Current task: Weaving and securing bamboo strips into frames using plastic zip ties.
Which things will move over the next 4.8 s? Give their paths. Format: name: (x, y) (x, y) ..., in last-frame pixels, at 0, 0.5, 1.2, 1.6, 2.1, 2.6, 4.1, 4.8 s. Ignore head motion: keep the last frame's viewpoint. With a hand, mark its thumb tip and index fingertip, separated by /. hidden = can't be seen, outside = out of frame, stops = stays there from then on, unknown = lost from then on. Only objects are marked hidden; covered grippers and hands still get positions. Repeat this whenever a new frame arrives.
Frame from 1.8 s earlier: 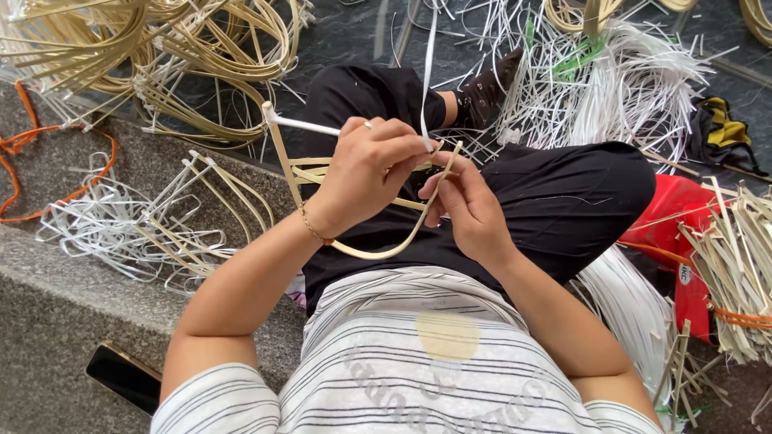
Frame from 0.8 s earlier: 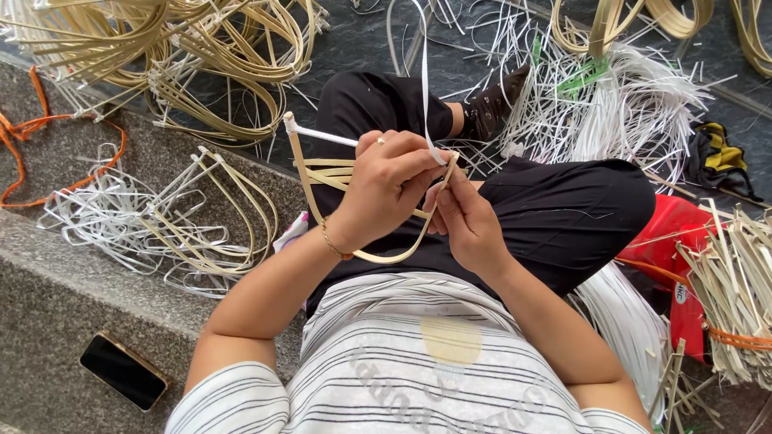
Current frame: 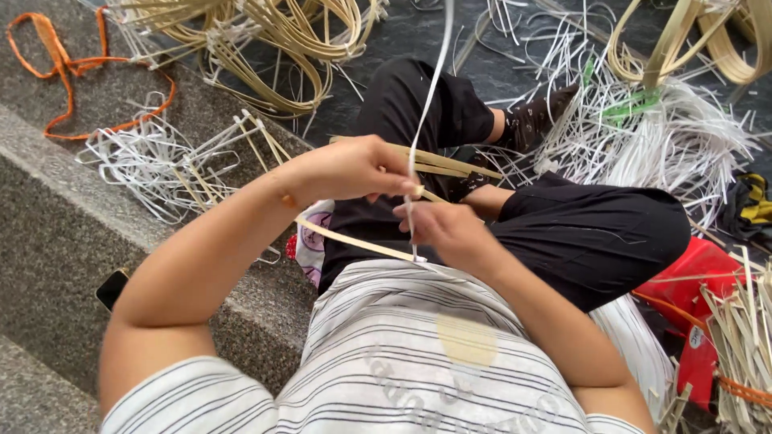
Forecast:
U-shaped bamboo frame with white crossbar: (316, 228) (295, 179) (295, 181) (298, 173) (300, 184) (296, 181) (303, 178) (289, 186)
white plastic tie strip: (425, 115) (475, 123) (426, 253) (454, 168) (527, 216) (461, 258) (500, 151) (443, 213)
left hand: (413, 187)/(415, 190) (455, 205)/(442, 195) (440, 201)/(446, 191) (450, 205)/(460, 201) (456, 202)/(458, 193) (458, 204)/(452, 193) (464, 214)/(463, 204) (455, 200)/(458, 196)
right hand: (414, 214)/(401, 217) (456, 161)/(463, 168) (440, 256)/(422, 235) (464, 173)/(452, 188) (467, 250)/(468, 243) (480, 235)/(471, 200) (484, 168)/(464, 158) (474, 199)/(484, 162)

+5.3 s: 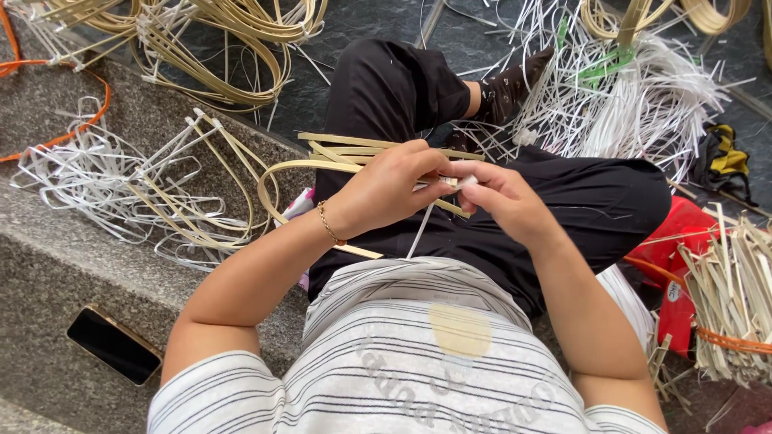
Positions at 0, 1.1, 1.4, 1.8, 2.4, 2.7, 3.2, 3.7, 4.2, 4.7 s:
U-shaped bamboo frame with white crossbar: (262, 184) (264, 186) (265, 189) (268, 192) (266, 194) (266, 192) (262, 205) (301, 255) (596, 116) (619, 90)
white plastic tie strip: (463, 182) (460, 186) (445, 191) (458, 183) (450, 186) (413, 210) (446, 186) (418, 221) (609, 83) (522, 109)
green-handled scissors: hidden hidden hidden hidden hidden hidden hidden hidden (543, 339) (565, 359)
left hand: (450, 192)/(444, 178) (448, 189)/(441, 182) (448, 189)/(446, 183) (445, 194)/(440, 187) (444, 191)/(450, 176) (436, 181)/(447, 173) (427, 186)/(447, 178) (437, 179)/(456, 163) (508, 106)/(524, 90) (475, 133)/(480, 114)
right hand: (470, 186)/(450, 167) (464, 191)/(461, 182) (464, 186)/(466, 182) (464, 188)/(453, 185) (459, 160)/(465, 159) (455, 185)/(439, 170) (438, 206)/(443, 203) (645, 290)/(633, 285) (531, 337)/(559, 334) (560, 340)/(575, 333)

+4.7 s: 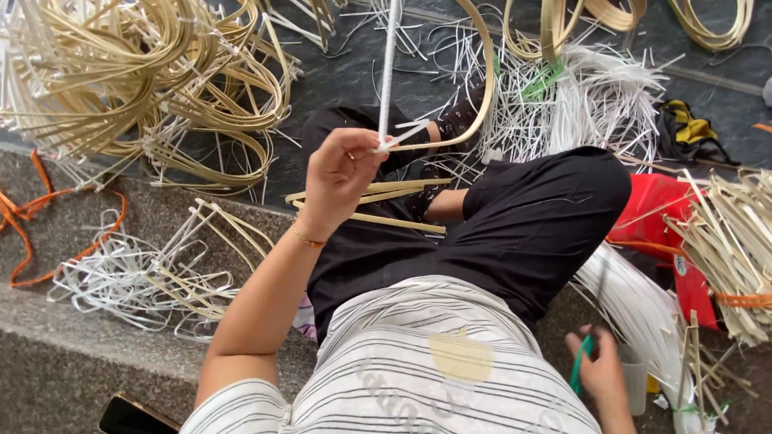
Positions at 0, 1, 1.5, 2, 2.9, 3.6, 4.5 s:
U-shaped bamboo frame with white crossbar: (487, 96) (298, 192) (231, 265) stops
long flat bamboo strip: hidden hidden hidden (337, 189) (209, 204) (245, 232) (235, 217)
green-handled scissors: (581, 359) (642, 253) hidden hidden hidden (526, 330) (526, 330)
left hand: (379, 157)/(376, 141) (200, 155)/(207, 153) (195, 215)/(175, 208) (302, 171)/(294, 167) (194, 135)/(205, 132) (338, 205)/(341, 182) (369, 180)/(377, 161)
right hand: (570, 340)/(585, 330) (521, 269)/(520, 257) unknown

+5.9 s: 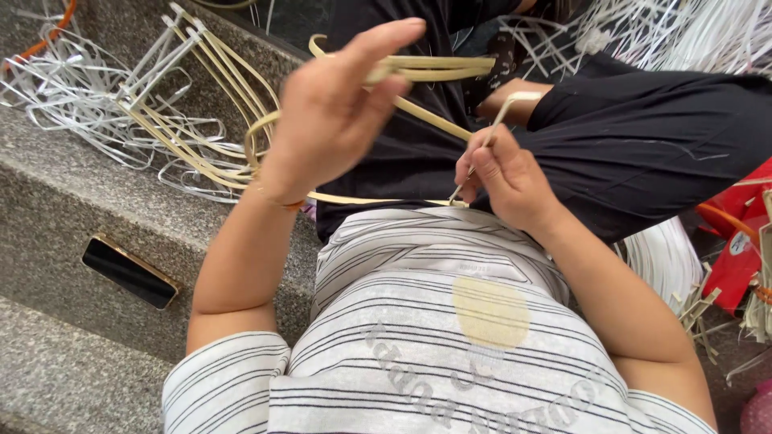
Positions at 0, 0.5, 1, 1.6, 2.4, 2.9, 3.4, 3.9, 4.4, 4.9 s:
long flat bamboo strip: (250, 145) (270, 131) (250, 86) (270, 65) (276, 85) (274, 105) (280, 114) (285, 111) (288, 107) (290, 106)
short thin bamboo stick: (480, 149) (462, 161) (449, 147) (435, 133) (472, 150) (472, 165) (478, 148) (473, 151) stops
white plastic tie strip: hidden hidden hidden hidden hidden (584, 53) (618, 51) (665, 49) (609, 38) (577, 49)
left hand: (398, 76)/(411, 36) (483, 103)/(490, 93) (450, 81)/(458, 69) (433, 70)/(432, 64) (476, 89)/(481, 77) (487, 112)/(494, 101) (497, 87)/(503, 75) (501, 96)/(515, 75) stops
right hand: (476, 153)/(471, 159) (455, 155)/(454, 166) (428, 139)/(424, 149) (621, 215)/(624, 220) unknown

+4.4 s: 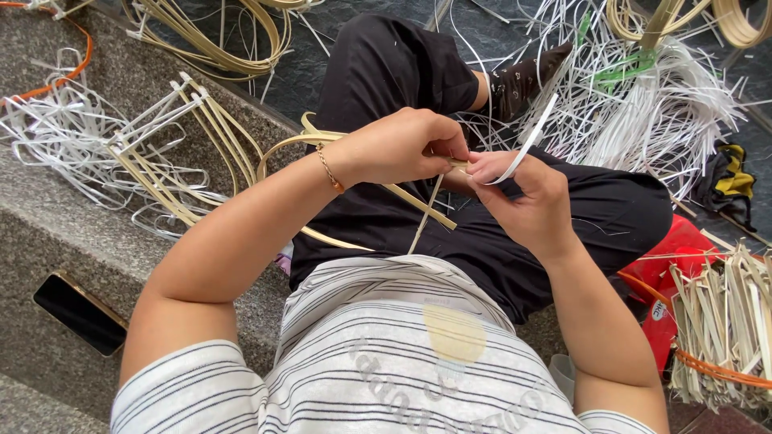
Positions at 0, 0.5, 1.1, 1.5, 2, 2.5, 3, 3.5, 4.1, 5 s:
long flat bamboo strip: (263, 163) (263, 162) (267, 171) (261, 175) (261, 173) (260, 176) (264, 176) (270, 180) (270, 174) (265, 178)
white plastic tie strip: (531, 139) (509, 143) (502, 138) (514, 135) (529, 135) (502, 112) (460, 100) (470, 171) (523, 158) (476, 96)
left hand: (447, 167)/(459, 156) (450, 168)/(463, 155) (445, 166)/(450, 159) (440, 174)/(452, 162) (439, 164)/(445, 154) (445, 177)/(451, 161) (442, 173)/(451, 165) (455, 185)/(451, 177) (462, 180)/(455, 173) (447, 187)/(441, 180)
right hand: (472, 179)/(481, 173) (466, 177)/(471, 173) (472, 175)/(470, 136) (470, 168)/(466, 155) (478, 172)/(481, 162) (464, 159)/(465, 149) (451, 167)/(440, 159) (477, 160)/(474, 179) (479, 173)/(479, 165) (438, 176)/(451, 196)

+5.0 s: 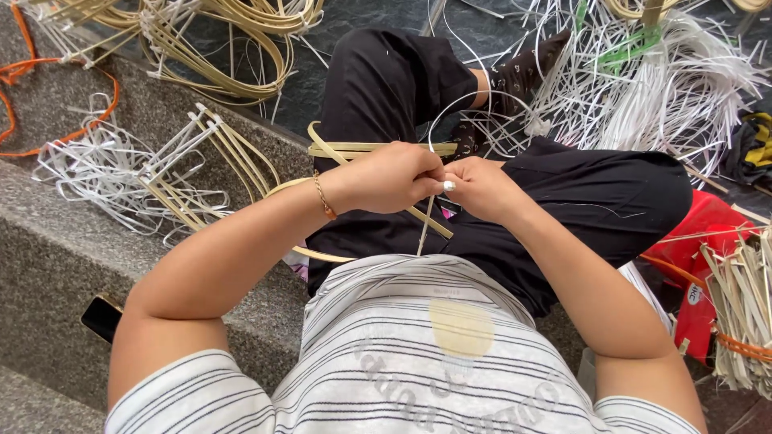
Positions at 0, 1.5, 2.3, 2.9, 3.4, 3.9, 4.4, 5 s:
long flat bamboo strip: (270, 195) (267, 208) (268, 211) (268, 215) (281, 240) (287, 236) (284, 190) (269, 198)
white plastic tie strip: (464, 99) (446, 200) (475, 170) (453, 192) (451, 181) (515, 167) (498, 146) (479, 123)
left hand: (443, 189)/(437, 183) (435, 186)/(442, 178) (434, 195)/(441, 186) (436, 212)/(435, 199) (420, 173)/(420, 166) (422, 171)/(438, 169) (437, 156)/(433, 151) (440, 187)/(418, 171)
right hand: (438, 179)/(452, 198) (449, 212)/(449, 225) (449, 196)/(437, 192) (447, 171)/(462, 182) (433, 181)/(444, 170) (597, 166)/(587, 175) unknown

